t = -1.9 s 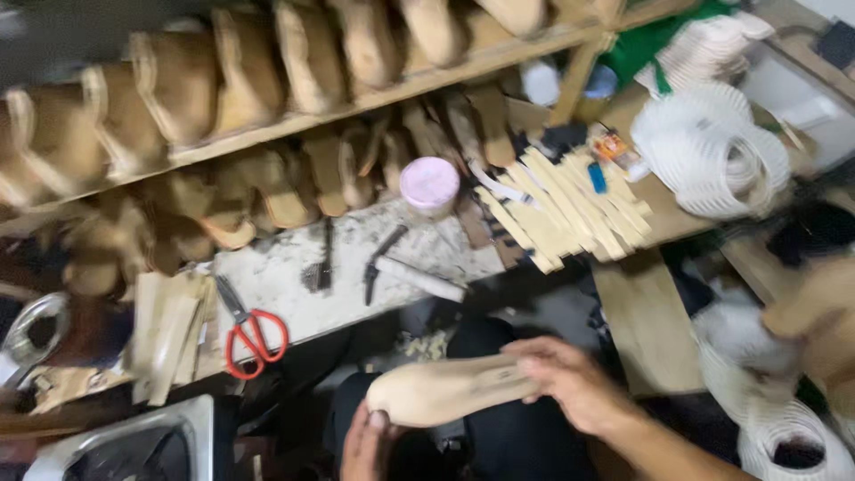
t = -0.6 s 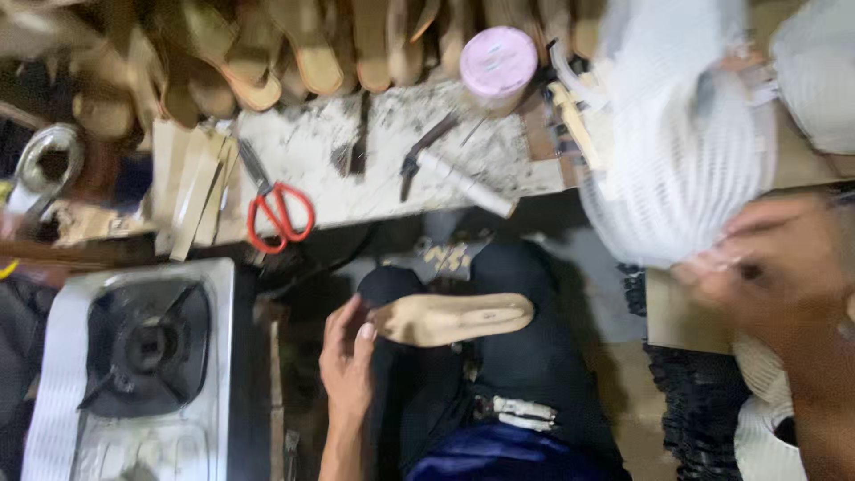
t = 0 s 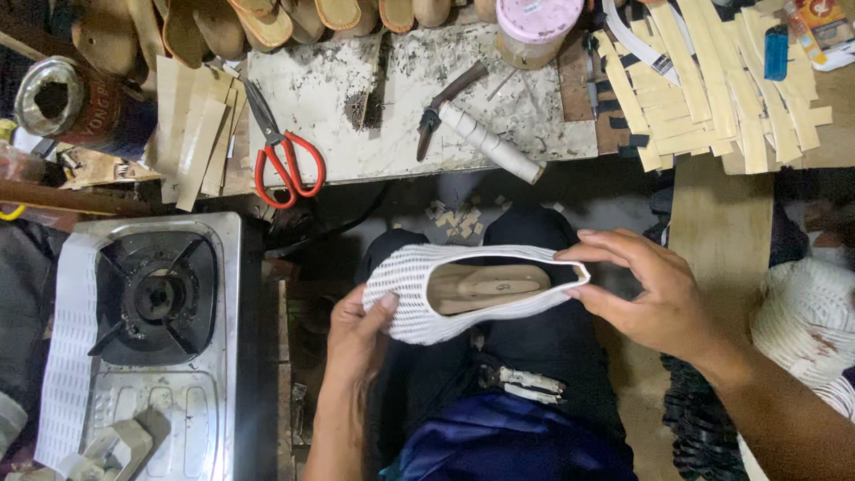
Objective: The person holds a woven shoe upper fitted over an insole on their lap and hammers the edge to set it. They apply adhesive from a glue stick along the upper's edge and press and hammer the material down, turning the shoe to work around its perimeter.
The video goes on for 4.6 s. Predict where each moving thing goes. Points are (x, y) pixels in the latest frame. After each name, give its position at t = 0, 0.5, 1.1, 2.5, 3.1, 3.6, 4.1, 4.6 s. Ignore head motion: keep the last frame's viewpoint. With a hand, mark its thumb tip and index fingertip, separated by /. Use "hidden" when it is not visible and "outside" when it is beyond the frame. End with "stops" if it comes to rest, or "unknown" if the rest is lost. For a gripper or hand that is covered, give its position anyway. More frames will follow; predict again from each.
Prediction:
wooden shoe last with insole: (474, 287) (469, 291) (463, 287) (475, 325) (462, 394) (463, 345) (481, 365) (472, 360)
white woven shoe upper: (454, 291) (452, 292) (441, 288) (451, 307) (448, 353) (448, 323) (505, 411) (465, 368)
left hand: (393, 300)/(397, 285) (388, 293)/(389, 295) (387, 292)/(384, 297) (363, 326)/(358, 333) (323, 376)/(321, 375) (343, 326)/(346, 329) (425, 317)/(423, 322) (430, 333)/(426, 287)
right hand: (573, 296)/(580, 239) (538, 308)/(539, 268) (535, 299)/(540, 276) (564, 336)/(561, 305) (581, 406)/(574, 353) (564, 374)/(555, 314) (532, 449)/(517, 385) (494, 424)/(483, 329)

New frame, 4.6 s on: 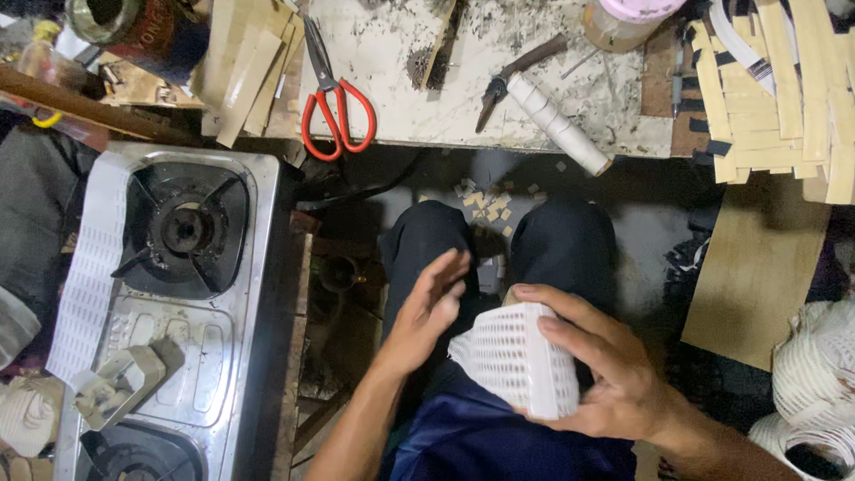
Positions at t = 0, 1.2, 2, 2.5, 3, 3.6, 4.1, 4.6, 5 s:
wooden shoe last with insole: (518, 350) (478, 374) (477, 373) (468, 375) (443, 360) (455, 376) (471, 387) (477, 390) (482, 391)
white woven shoe upper: (518, 358) (489, 409) (483, 417) (476, 417) (452, 398) (460, 417) (474, 429) (478, 435) (479, 438)
small metal tack: hidden hidden hidden hidden hidden (494, 315) (501, 400) (503, 404) (496, 403)
left hand: (463, 313)/(463, 265) (488, 443)/(495, 399) (491, 450)/(487, 397) (484, 454)/(483, 405) (459, 442)/(462, 393) (465, 451)/(471, 414) (482, 457)/(488, 420) (481, 467)/(491, 429) (483, 470)/(496, 434)
right hand: (527, 417)/(541, 321) (503, 454)/(496, 389) (541, 385)/(517, 336) (457, 108)/(452, 94) (436, 81)/(431, 72) (508, 306)/(503, 299) (509, 409)/(513, 395) (513, 406)/(516, 394) (510, 423)/(507, 403)

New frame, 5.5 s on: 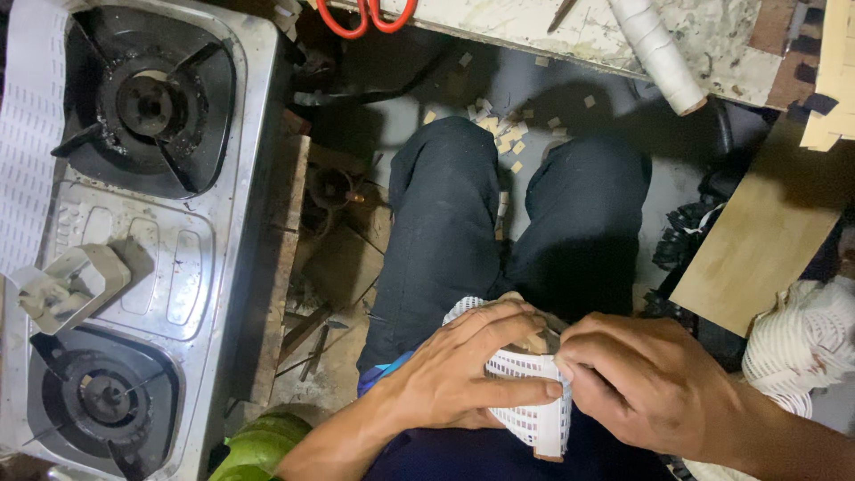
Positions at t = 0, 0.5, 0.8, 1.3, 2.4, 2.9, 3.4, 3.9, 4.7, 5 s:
wooden shoe last with insole: (530, 346) (528, 345) (520, 336) hidden (524, 341) (526, 349) (522, 337) (543, 376) (551, 394) (545, 387)
white woven shoe upper: (528, 397) (528, 396) (538, 383) hidden (535, 391) (536, 401) (532, 383) (548, 429) (548, 446) (545, 439)
hammer with white wrapped handle: (645, 36) (645, 36) (645, 36) hidden (733, 71) (655, 394) (705, 437) (598, 345) (598, 346) (592, 338)
left hand: (519, 424)/(553, 397) (517, 421)/(555, 396) (515, 403)/(551, 381) (508, 300)/(511, 250) (517, 426)/(552, 385) (515, 430)/(552, 389) (509, 411)/(546, 373) (535, 458)/(578, 430) (548, 451)/(584, 466) (549, 441)/(583, 454)
right hand: (568, 371)/(574, 358) (565, 367)/(571, 352) (594, 364)/(590, 340) (491, 212)/(488, 200) (708, 180)/(752, 103) (667, 440)/(672, 394) (671, 430)/(696, 386) (580, 401)/(616, 338) (598, 422)/(616, 329) (592, 415)/(609, 319)

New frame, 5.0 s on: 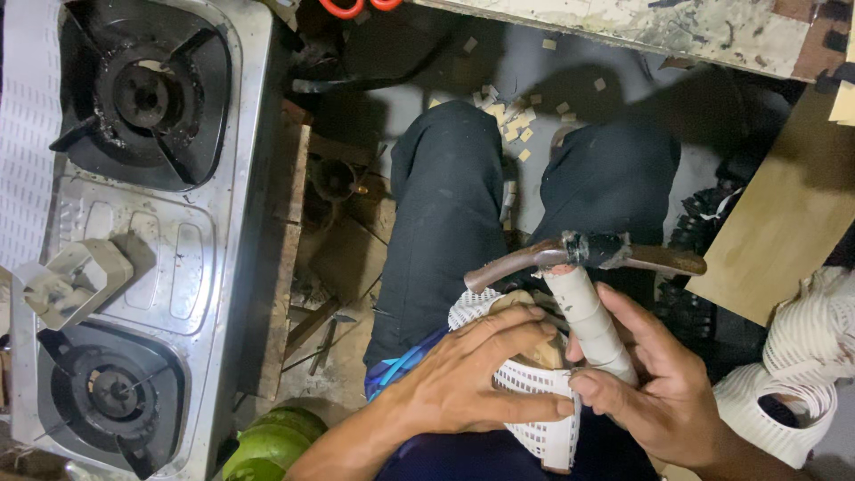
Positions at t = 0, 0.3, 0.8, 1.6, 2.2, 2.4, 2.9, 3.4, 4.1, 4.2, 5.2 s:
wooden shoe last with insole: (537, 353) (529, 340) (529, 334) (534, 335) (568, 237) (567, 235) (538, 282) (524, 279) (519, 260) (517, 260) (564, 273)
white woven shoe upper: (537, 404) (532, 391) (534, 389) (538, 390) (579, 282) (556, 244) (515, 269) (504, 268) (499, 252) (498, 252) (573, 230)
hammer with white wrapped handle: (585, 307) (651, 338) (668, 397) (707, 356) (767, 1) (764, 69) stops
left hand: (542, 406)/(571, 413) (529, 408)/(557, 387) (531, 413)/(554, 378) (528, 416)/(556, 380) (560, 318)/(651, 282) (603, 280)/(676, 263) (470, 269)/(460, 229) (439, 241)/(435, 225) (444, 203)/(436, 204) (441, 201)/(435, 204) (500, 294)/(511, 287)
right hand: (585, 382)/(602, 288) (638, 412)/(670, 340) (670, 429)/(687, 376) (694, 403)/(720, 336) (768, 74)/(792, 1) (729, 157)/(757, 114) (571, 346)/(607, 299) (572, 339)/(591, 304) (568, 318)/(594, 290) (571, 317)/(596, 290) (606, 333)/(680, 218)

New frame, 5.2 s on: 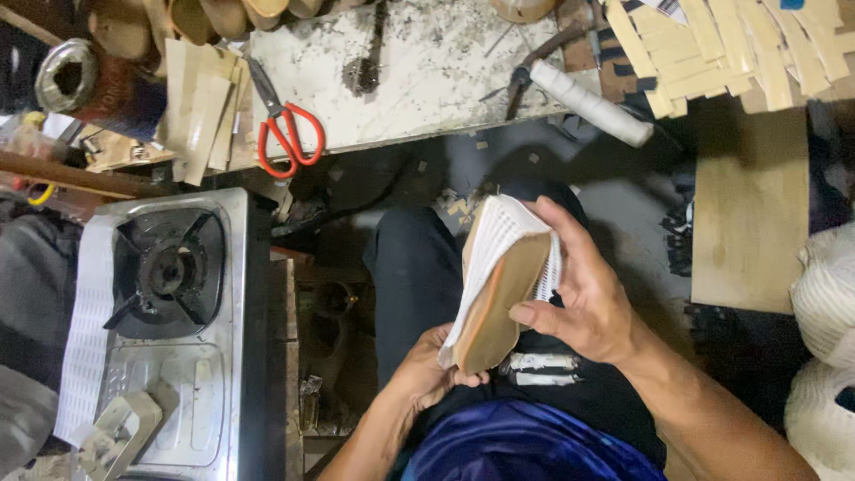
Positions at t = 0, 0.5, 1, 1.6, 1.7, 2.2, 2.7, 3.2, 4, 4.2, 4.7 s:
wooden shoe last with insole: (502, 294) (488, 342) (472, 334) (469, 333) (469, 333) (473, 335) (474, 338) (483, 342) (501, 316) (488, 314) (509, 332)
white woven shoe upper: (494, 254) (482, 292) (470, 290) (463, 283) (463, 283) (470, 282) (472, 285) (483, 291) (504, 313) (500, 326) (486, 333)
left hand: (473, 340)/(488, 333) (435, 318)/(430, 277) (481, 323)/(475, 260) (482, 319)/(467, 258) (480, 318)/(466, 259) (486, 314)/(472, 257) (495, 318)/(484, 258) (501, 322)/(491, 263) (520, 347)/(479, 271) (530, 376)/(538, 354) (448, 355)/(403, 308)
right hand: (522, 322)/(540, 206) (487, 333)/(481, 247) (486, 303)/(478, 243) (497, 291)/(482, 275) (499, 294)/(487, 271) (509, 308)/(506, 290) (504, 285)/(496, 270) (512, 288)/(509, 279) (549, 321)/(536, 281) (559, 392)/(549, 297) (553, 376)/(563, 331)

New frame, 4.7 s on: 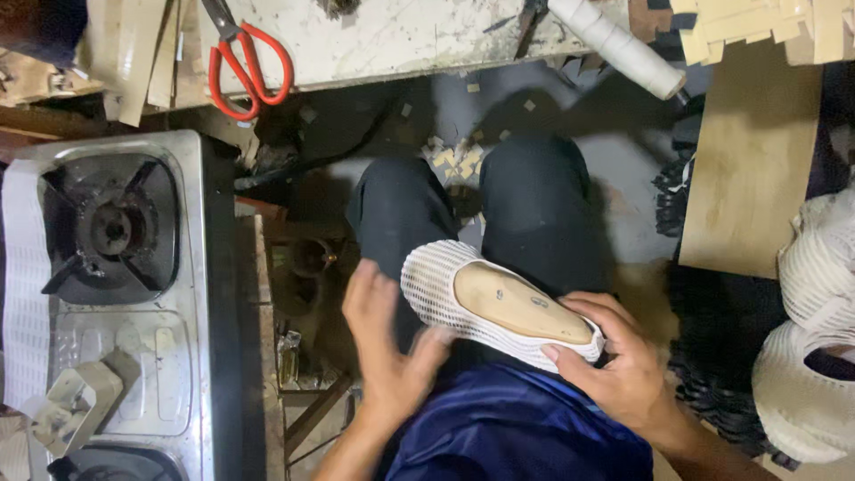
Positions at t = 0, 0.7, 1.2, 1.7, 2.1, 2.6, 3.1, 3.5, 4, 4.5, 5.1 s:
wooden shoe last with insole: (505, 302) (499, 307) (471, 309) (501, 251) (503, 252) (492, 272) (454, 290) (454, 287) (451, 297) (511, 328) (554, 360)
white woven shoe upper: (481, 302) (473, 300) (455, 295) (476, 260) (480, 269) (486, 239) (451, 280) (455, 279) (452, 289) (521, 314) (560, 353)
pliers with white wrapped handles: (525, 336) (525, 336) (525, 336) (525, 336) (525, 336) (525, 336) (525, 336) (501, 339) (558, 312) (582, 363) (636, 403)
left hand: (443, 330)/(392, 278) (397, 285)/(388, 250) (354, 274)/(357, 279) (377, 248)/(381, 261) (382, 274)/(386, 287) (429, 299)/(395, 247) (439, 268)/(443, 236) (437, 260)/(442, 228) (437, 258)/(445, 226) (515, 330)/(528, 290) (556, 375)/(575, 337)
right hand: (550, 348)/(564, 302) (562, 349)/(575, 302) (539, 364)/(551, 316) (565, 274)/(592, 219) (498, 316)/(522, 271) (495, 286)/(499, 227) (467, 285)/(471, 235) (511, 360)/(508, 320) (566, 341)/(561, 313) (609, 401)/(579, 369) (627, 411)/(658, 437)

